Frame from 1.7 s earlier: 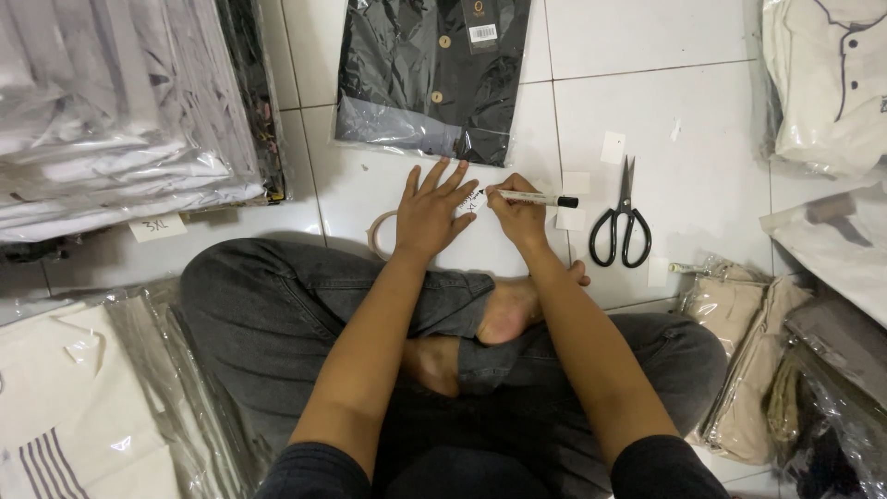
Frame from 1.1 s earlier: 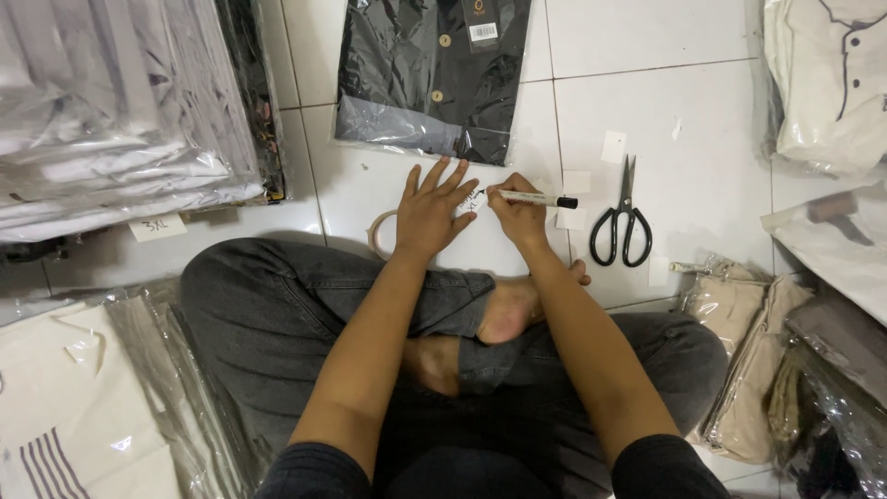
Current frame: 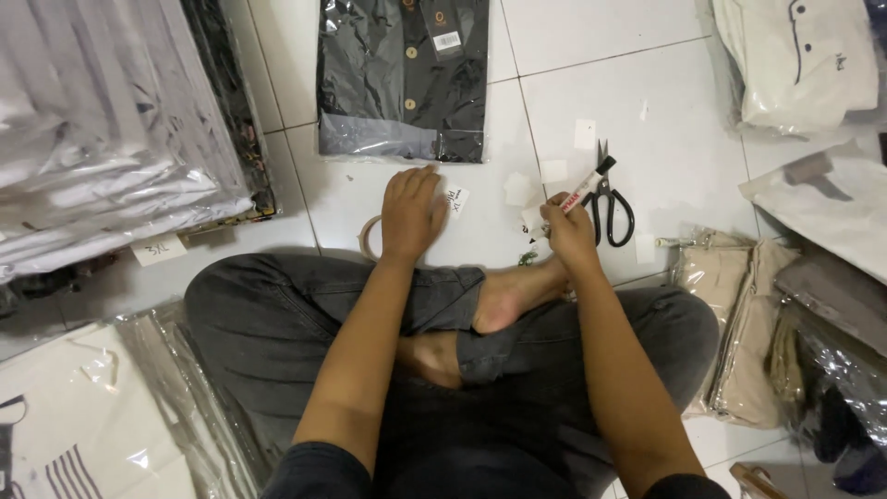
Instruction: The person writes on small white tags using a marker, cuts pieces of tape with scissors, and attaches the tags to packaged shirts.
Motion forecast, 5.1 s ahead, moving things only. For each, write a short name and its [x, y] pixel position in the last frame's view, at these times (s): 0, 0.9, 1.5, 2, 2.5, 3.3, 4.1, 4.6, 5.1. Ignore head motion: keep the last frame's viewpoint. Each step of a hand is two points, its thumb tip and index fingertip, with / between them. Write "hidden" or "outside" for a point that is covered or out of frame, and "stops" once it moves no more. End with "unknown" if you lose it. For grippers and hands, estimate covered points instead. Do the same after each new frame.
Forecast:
white marker with black cap: [581, 191] [610, 209] [563, 230] [519, 216] [521, 217] [510, 217] [490, 247] [484, 246] [497, 236]
roll of masking tape: [380, 238] [397, 230] [401, 215] [401, 197] [416, 218] hidden [419, 237] stops
left hand: [445, 199]/[440, 177] [429, 229]/[402, 232] [415, 230]/[410, 222] [400, 208]/[396, 202] [433, 242]/[427, 220] [436, 217]/[443, 210] [462, 229]/[461, 219] [483, 249]/[482, 240] [414, 239]/[397, 207]
right hand: [544, 210]/[541, 214] [607, 194]/[574, 213] [546, 204]/[531, 196] [527, 235]/[508, 208] [519, 218]/[553, 206] [509, 228]/[503, 219] [480, 250]/[478, 249] [467, 244]/[490, 277] [469, 241]/[502, 239]

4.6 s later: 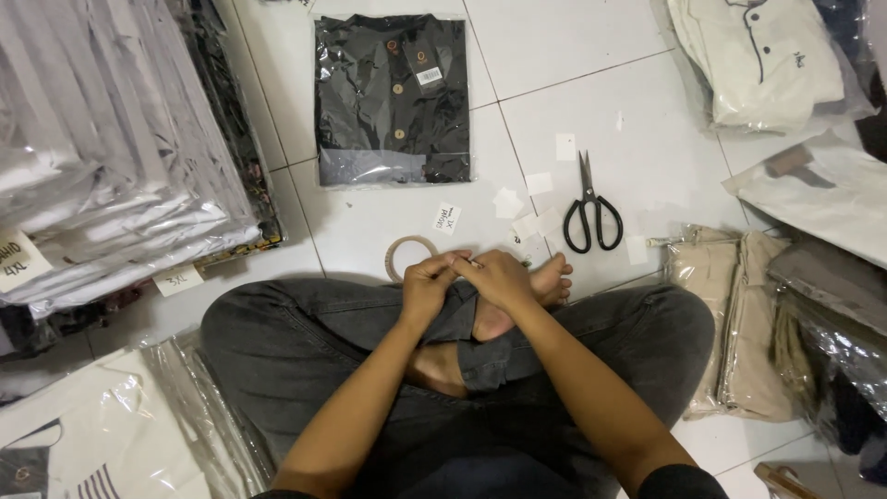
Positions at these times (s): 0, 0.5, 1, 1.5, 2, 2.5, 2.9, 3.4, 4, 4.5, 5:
white marker with black cap: [468, 261] [481, 254] [477, 289] stops
roll of masking tape: [410, 258] [413, 262] [427, 262] [443, 271] [442, 270] [444, 273] [448, 278] [455, 282] [469, 262] [471, 271] [449, 280]
left hand: [469, 263]/[467, 256] [407, 262]/[388, 234] [406, 256]/[409, 241] [429, 261]/[429, 243] [428, 260]/[431, 245] [428, 259]/[432, 247] [434, 263]/[437, 255] [451, 267]/[458, 250] [474, 293]/[466, 265] [453, 268]/[453, 268] [450, 273]/[440, 256]
right hand: [453, 260]/[479, 290] [455, 257]/[487, 254] [467, 255]/[467, 230] [465, 258]/[440, 247] [465, 264]/[452, 257] [462, 280]/[457, 272] [461, 278]/[457, 279] [482, 269]/[475, 271] [473, 276]/[474, 272] [464, 286]/[474, 282] [478, 278]/[487, 258]

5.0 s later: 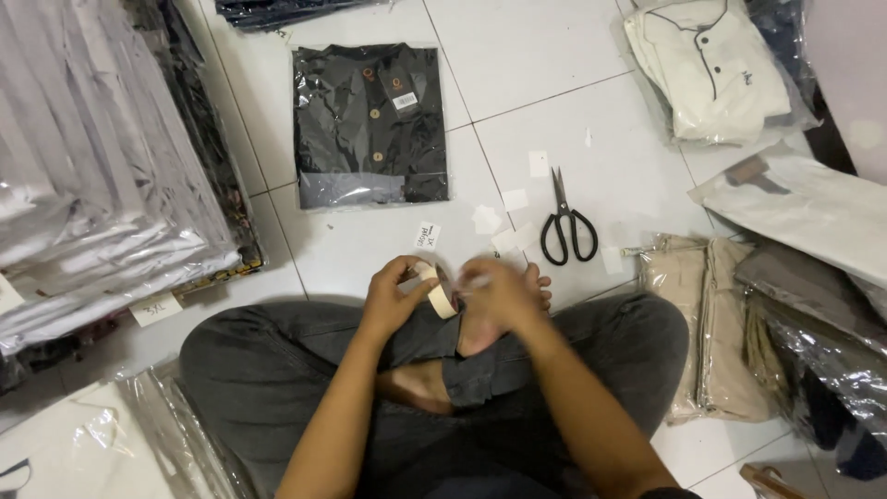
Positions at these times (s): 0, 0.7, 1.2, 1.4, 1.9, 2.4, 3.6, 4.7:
roll of masking tape: [435, 288] [436, 286] [440, 292] [441, 294] [449, 298] [450, 295] [443, 304] [446, 314]
black scissors: [564, 218] [549, 219] [514, 283] [509, 283] [507, 283] [510, 280] [505, 280] [495, 289]
left hand: [435, 282]/[426, 266] [440, 292]/[423, 265] [442, 306]/[434, 267] [445, 309]/[439, 268] [455, 317]/[452, 276] [456, 312]/[449, 271] [431, 276]/[432, 278] [436, 288]/[435, 290]
right hand: [463, 286]/[471, 267] [552, 247]/[551, 212] [531, 313]/[514, 269] [529, 313]/[511, 269] [522, 300]/[507, 266] [528, 296]/[511, 265] [519, 300]/[508, 264] [515, 312]/[494, 278]

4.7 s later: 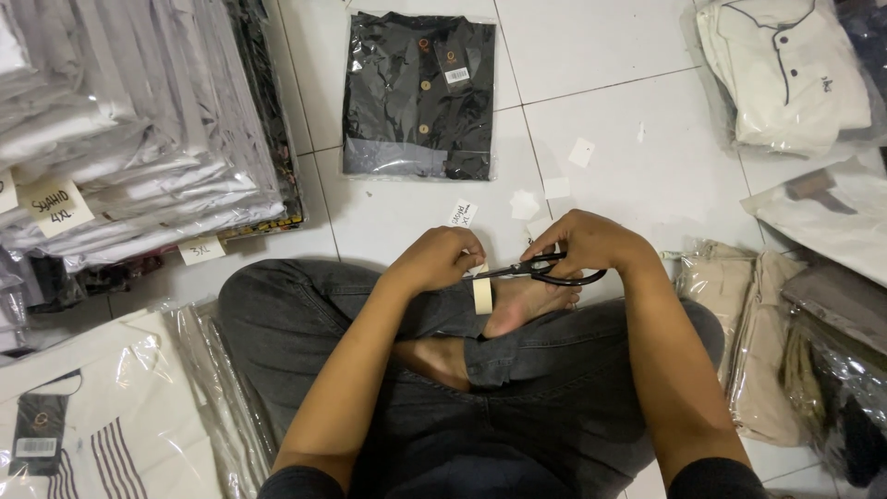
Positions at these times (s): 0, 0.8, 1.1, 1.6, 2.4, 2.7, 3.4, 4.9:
small white handwritten tag: [463, 213] [463, 213] [463, 213] [463, 213] [461, 215] [462, 214] [463, 217] [432, 197]
roll of masking tape: [481, 290] [449, 263] stops
black scissors: [534, 269] [580, 227] stops
small piece of tape: [477, 268] [425, 251] [451, 226] [456, 205] [450, 202] [450, 202] [452, 205] [431, 181]
left hand: [476, 262]/[473, 264] [421, 254]/[423, 249] [450, 232]/[448, 220] [456, 222]/[450, 211] [449, 217]/[443, 211] [448, 219]/[445, 214] [444, 224]/[444, 218] [426, 197]/[423, 192]
right hand: [551, 294]/[531, 259] [590, 248]/[585, 217] [502, 221]/[501, 206] [472, 205]/[466, 201] [465, 206]/[462, 203] [466, 207]/[462, 204] [465, 209]/[464, 201] [441, 196]/[451, 172]

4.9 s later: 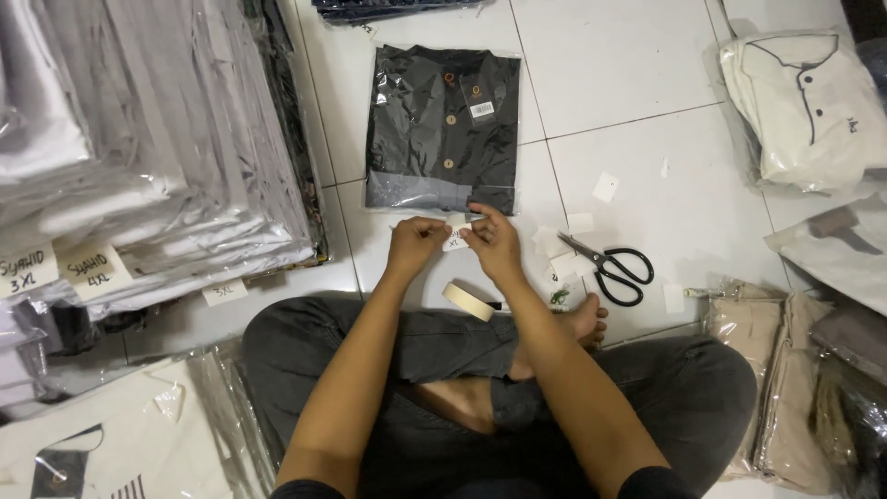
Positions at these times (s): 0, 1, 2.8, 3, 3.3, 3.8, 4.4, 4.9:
white marker with black cap: [504, 306] hidden [503, 316] [506, 318] [517, 312] [545, 314] [545, 314] hidden
small white handwritten tag: [456, 238] [443, 212] [461, 240] [461, 240] [461, 240] [461, 240] [461, 240] hidden
small piece of tape: [456, 225] [442, 201] [461, 226] [461, 226] [461, 226] [461, 226] [461, 226] hidden
left hand: [447, 234]/[444, 228] [438, 225]/[435, 196] unknown
right hand: [462, 233]/[473, 209] [443, 221]/[445, 192] [503, 306]/[513, 310] [504, 304]/[514, 310] [517, 308]/[519, 311] [555, 325]/[555, 320] outside outside

